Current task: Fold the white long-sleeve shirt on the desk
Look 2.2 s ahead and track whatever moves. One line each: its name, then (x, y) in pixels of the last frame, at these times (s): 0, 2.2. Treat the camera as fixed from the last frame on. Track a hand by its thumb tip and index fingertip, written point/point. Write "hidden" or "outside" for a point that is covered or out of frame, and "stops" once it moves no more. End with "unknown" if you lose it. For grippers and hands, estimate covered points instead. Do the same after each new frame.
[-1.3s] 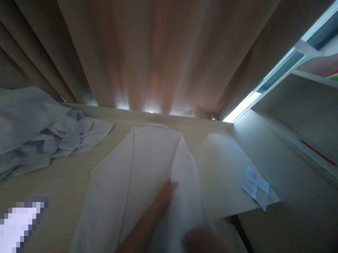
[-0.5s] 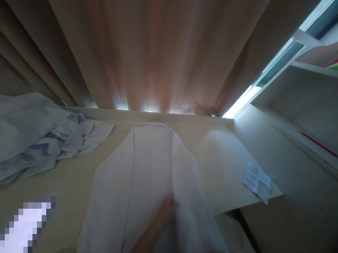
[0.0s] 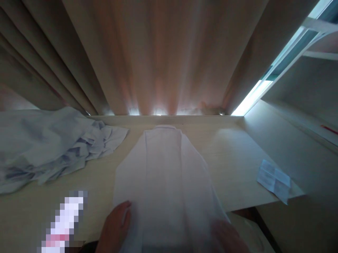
white long-sleeve shirt: (164, 191) (164, 212)
left hand: (130, 212)/(132, 204) outside
right hand: (214, 240)/(208, 234) outside

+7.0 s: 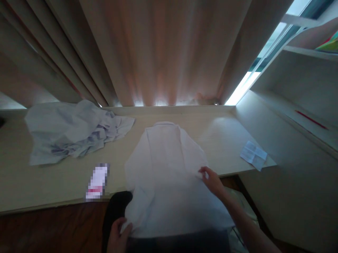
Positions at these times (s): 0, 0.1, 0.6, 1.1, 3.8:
left hand: (127, 221)/(127, 219) (127, 221)/(123, 216) (102, 199)/(100, 192) (102, 190)/(103, 190) unknown
right hand: (204, 176)/(199, 172) (223, 197)/(216, 194) (210, 207)/(207, 201) (218, 210)/(222, 204) unknown

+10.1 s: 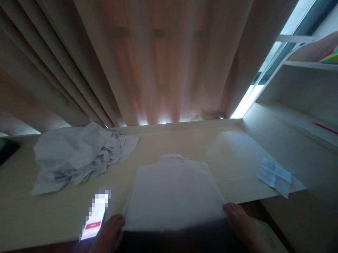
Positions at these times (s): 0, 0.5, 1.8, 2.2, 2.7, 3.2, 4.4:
white long-sleeve shirt: (173, 194) (175, 198) (169, 173) (167, 178) stops
left hand: (115, 230)/(124, 223) (124, 245)/(137, 224) (128, 145)/(122, 142) (147, 190)/(147, 181) (143, 192)/(141, 182) stops
right hand: (233, 216)/(223, 210) (233, 216)/(222, 204) (206, 143)/(208, 142) (195, 169)/(198, 163) (198, 177)/(200, 168) stops

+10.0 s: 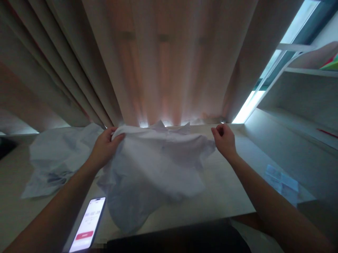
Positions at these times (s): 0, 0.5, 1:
white long-sleeve shirt: (156, 167) (144, 181) (139, 186)
right hand: (212, 129)/(215, 132) (171, 186)/(171, 167) (185, 159)/(181, 158)

